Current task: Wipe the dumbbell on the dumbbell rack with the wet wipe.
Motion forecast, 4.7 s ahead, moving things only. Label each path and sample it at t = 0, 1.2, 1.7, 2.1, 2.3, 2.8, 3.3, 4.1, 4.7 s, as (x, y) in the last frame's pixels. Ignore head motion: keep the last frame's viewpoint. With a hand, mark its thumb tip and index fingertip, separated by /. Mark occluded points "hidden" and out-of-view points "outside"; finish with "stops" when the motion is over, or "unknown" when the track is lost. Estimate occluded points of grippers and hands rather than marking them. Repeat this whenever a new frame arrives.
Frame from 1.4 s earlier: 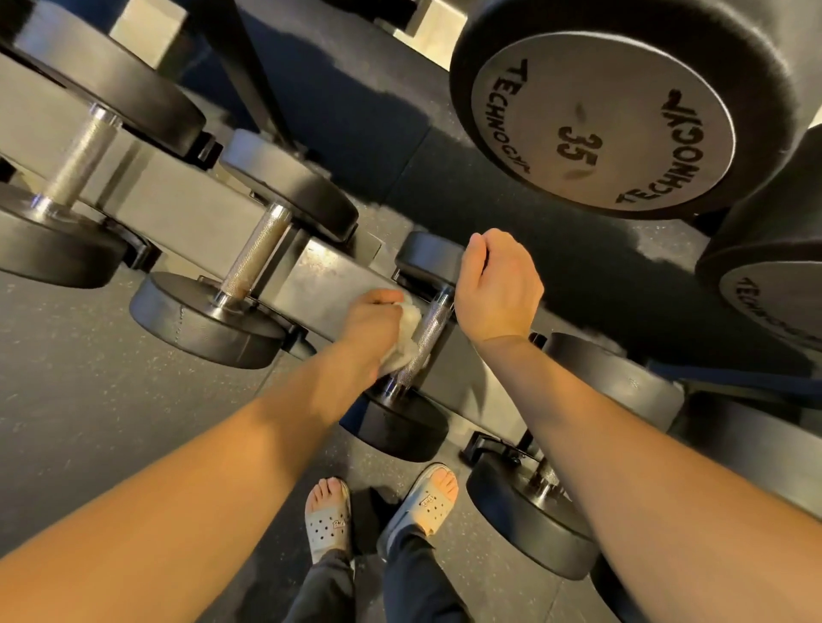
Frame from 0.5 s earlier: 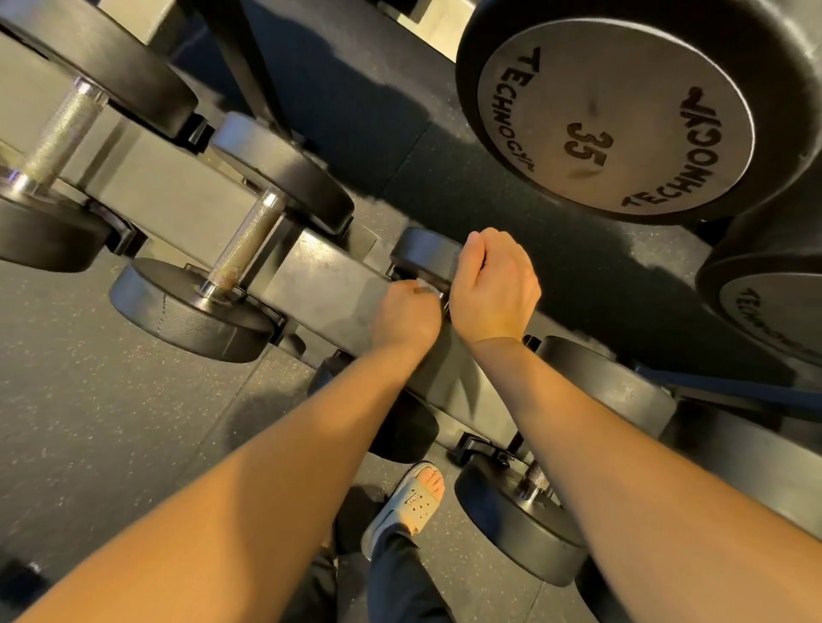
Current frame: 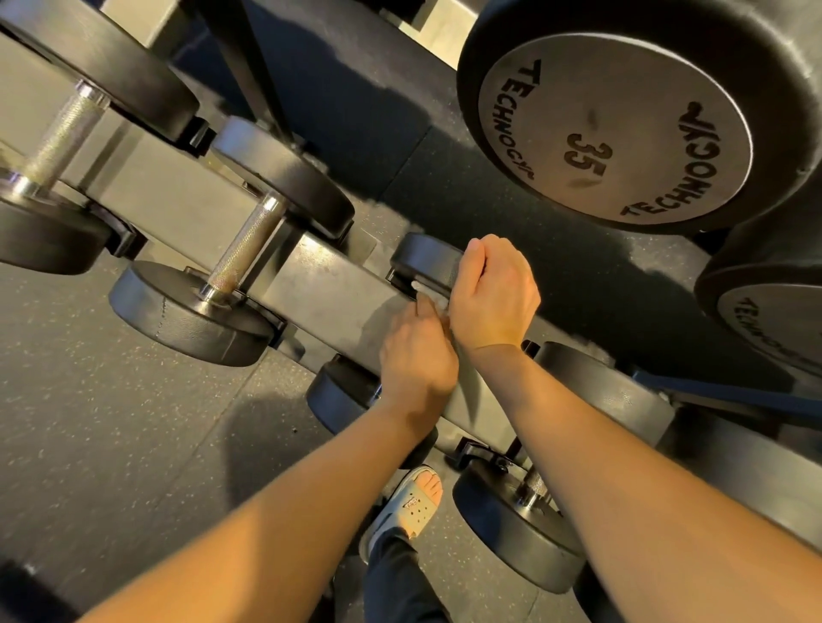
white wet wipe: (428, 295) (423, 319) (445, 318) (443, 319) (446, 315) (437, 339) (423, 352) (424, 344) (420, 357)
left hand: (442, 322)/(435, 311) (413, 325)/(410, 328) (369, 352)/(378, 366) (364, 354)/(368, 383) (364, 354)/(371, 384) (364, 354)/(369, 387) stops
right hand: (480, 242)/(466, 272) (501, 301)/(504, 305) (444, 326)/(444, 327) (433, 304)/(431, 310) (436, 307)/(436, 320) (430, 336)/(433, 345) (413, 348)/(421, 358) (413, 346)/(415, 367) (424, 343)/(424, 352)

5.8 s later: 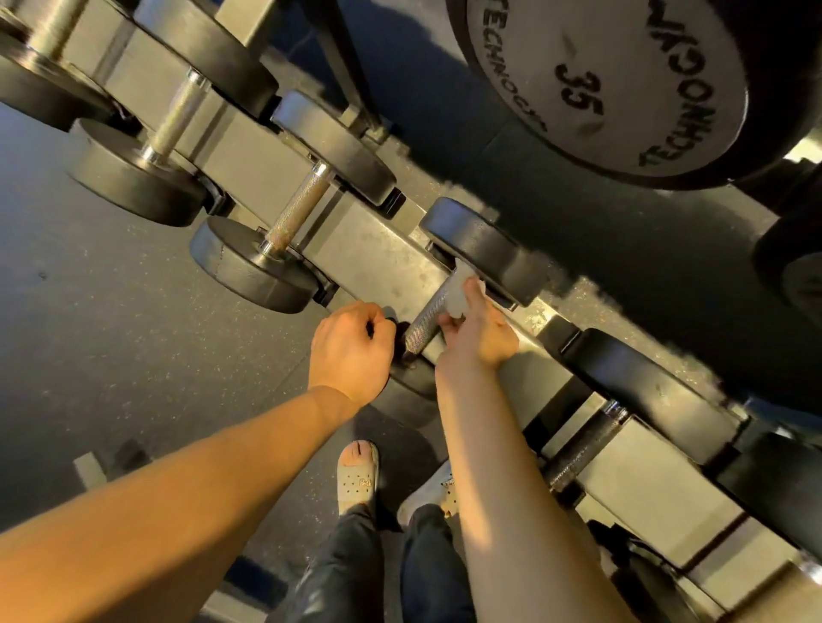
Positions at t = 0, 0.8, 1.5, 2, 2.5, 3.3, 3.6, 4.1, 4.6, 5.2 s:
white wet wipe: (459, 290) (412, 352) (457, 281) (416, 351) (385, 341) (421, 283) (330, 256) (260, 240) (275, 250) (293, 261)
left hand: (377, 315)/(381, 339) (370, 309)/(381, 322) (373, 320)/(388, 328) (371, 328)/(389, 335) (347, 319)/(357, 311) (255, 253)/(241, 224) (216, 213)/(218, 205) (200, 215)/(214, 217) stops
right hand: (465, 286)/(468, 292) (408, 353)/(416, 355) (460, 270)/(463, 275) (408, 357)/(424, 362) (399, 349)/(389, 342) (431, 289)/(424, 286) (342, 248)/(331, 240) (281, 257)/(269, 253) (263, 238)/(272, 242) (290, 263)/(288, 259)

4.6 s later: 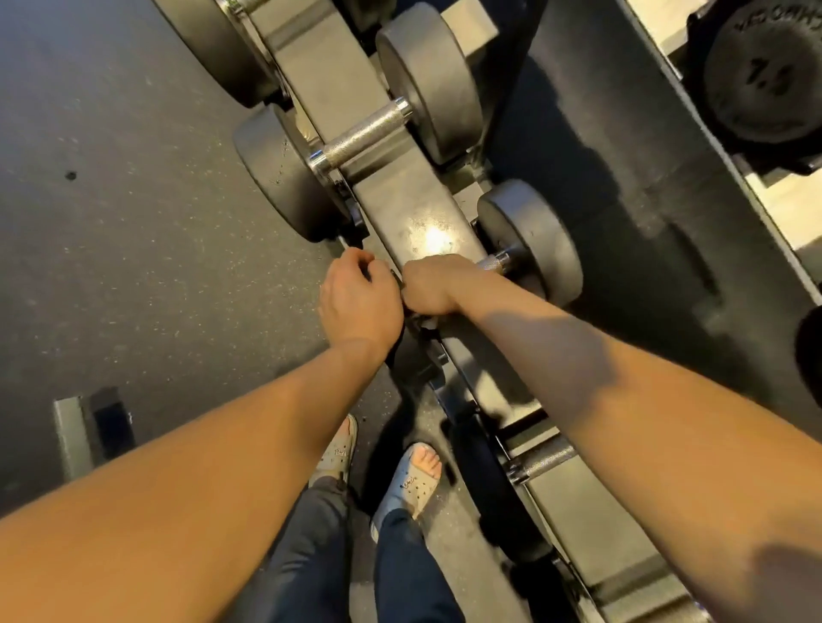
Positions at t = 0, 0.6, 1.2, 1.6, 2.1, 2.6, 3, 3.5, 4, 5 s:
white wet wipe: (418, 313) (428, 327) (450, 290) (461, 251) (409, 289) (471, 295) (478, 281) (448, 295) (452, 301) (440, 254)
left hand: (371, 261)/(379, 257) (375, 259)/(382, 260) (374, 260)/(385, 271) (374, 259)/(385, 272) (373, 261)/(382, 267) (375, 260)/(385, 263) (373, 262)/(381, 273) (375, 261)/(384, 271) (382, 260)/(381, 262) (433, 249)/(441, 247)
right hand: (409, 295)/(420, 305) (425, 329)/(423, 324) (449, 299)/(460, 290) (462, 262)/(471, 254) (420, 284)/(421, 280) (469, 299)/(460, 298) (489, 285)/(479, 284) (448, 292)/(448, 291) (456, 292)/(449, 301) (583, 265)/(559, 264)

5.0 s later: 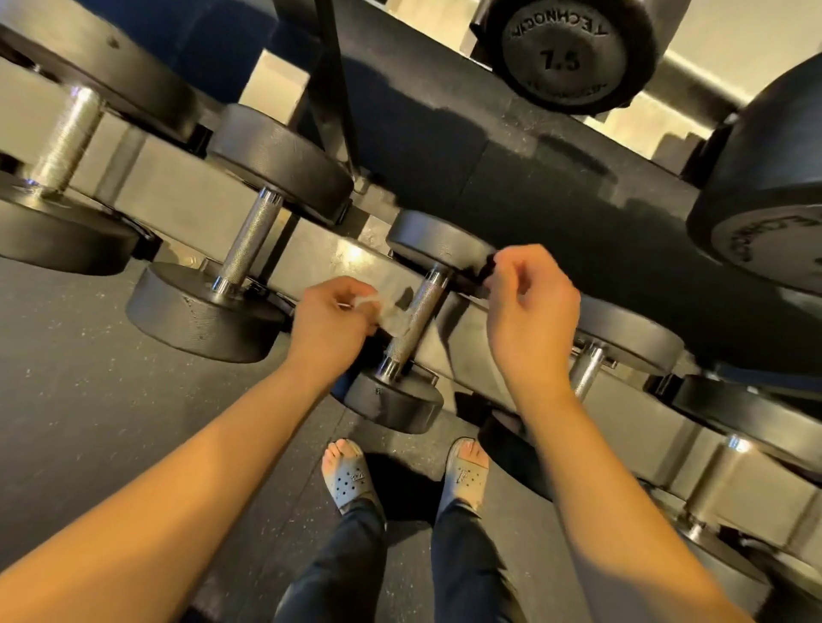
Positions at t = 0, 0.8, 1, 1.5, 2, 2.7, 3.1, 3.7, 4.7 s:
white wet wipe: (383, 310) (416, 277) (424, 287) (426, 277) (429, 266) (442, 290) (443, 276) (417, 273) (436, 287)
left hand: (375, 308)/(380, 303) (409, 284)/(418, 277) (431, 282)/(441, 293) (423, 276)/(439, 285) (438, 284)/(454, 291) (420, 281)/(441, 289) (451, 282)/(443, 285) (414, 275)/(425, 287) (427, 289)/(424, 288)
right hand: (506, 266)/(487, 275) (488, 215)/(469, 230) (487, 215)/(468, 233) (485, 215)/(467, 236) (484, 213)/(467, 237) (469, 210)/(466, 236) stops

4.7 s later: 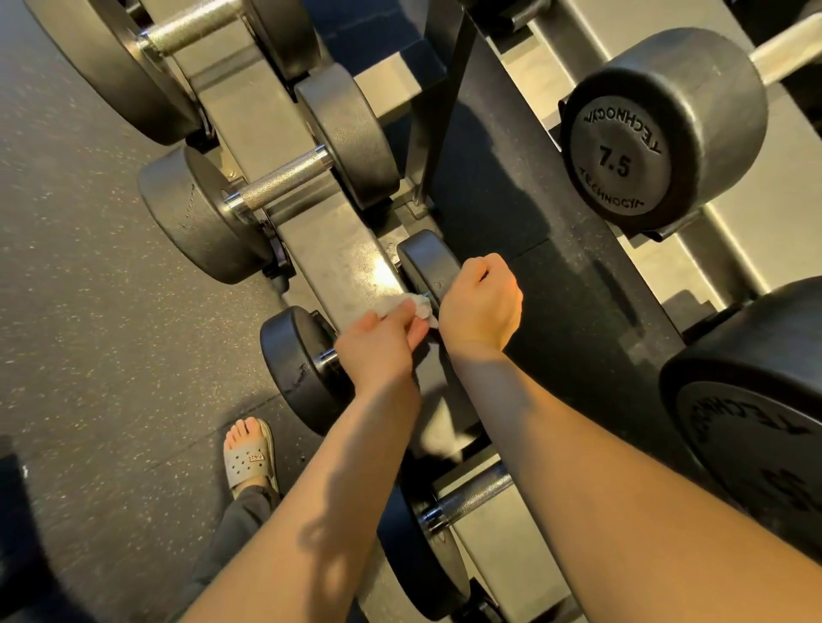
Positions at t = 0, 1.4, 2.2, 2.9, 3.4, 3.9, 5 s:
white wet wipe: (414, 308) (342, 264) (290, 203) hidden hidden (235, 190) (245, 190)
left hand: (405, 305)/(403, 303) (340, 264)/(314, 289) (139, 142)/(156, 156) (161, 149)/(186, 161) (171, 141)/(196, 149) (176, 144)/(197, 147) (179, 143)/(197, 148)
right hand: (483, 260)/(461, 278) (462, 249)/(456, 237) (277, 201)/(284, 201) (231, 182)/(240, 190) (240, 189)/(243, 196) (243, 198)/(249, 212) (246, 193)/(249, 191)

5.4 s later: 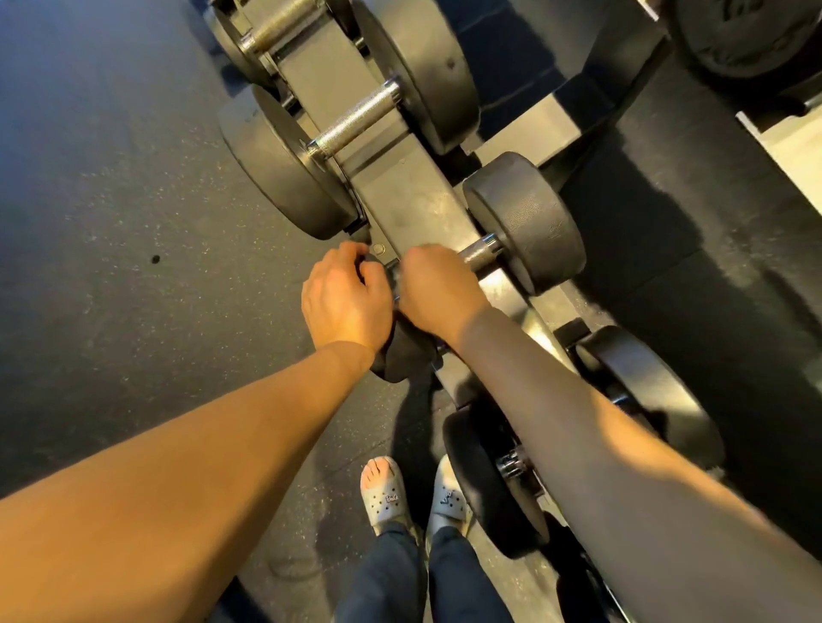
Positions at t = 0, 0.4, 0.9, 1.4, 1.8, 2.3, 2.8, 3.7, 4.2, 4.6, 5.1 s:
white wet wipe: (418, 295) (421, 299) (424, 304) (419, 303) (430, 296) hidden hidden (460, 279) (455, 283) (465, 278) (433, 295)
right hand: (407, 283)/(406, 281) (406, 286)/(403, 283) (432, 308)/(422, 314) (428, 308)/(417, 317) (430, 306)/(423, 316) (426, 256)/(424, 254) (444, 280)/(433, 271) (461, 281)/(464, 275) (464, 278)/(456, 275) (465, 277)/(466, 271) (447, 278)/(444, 277)

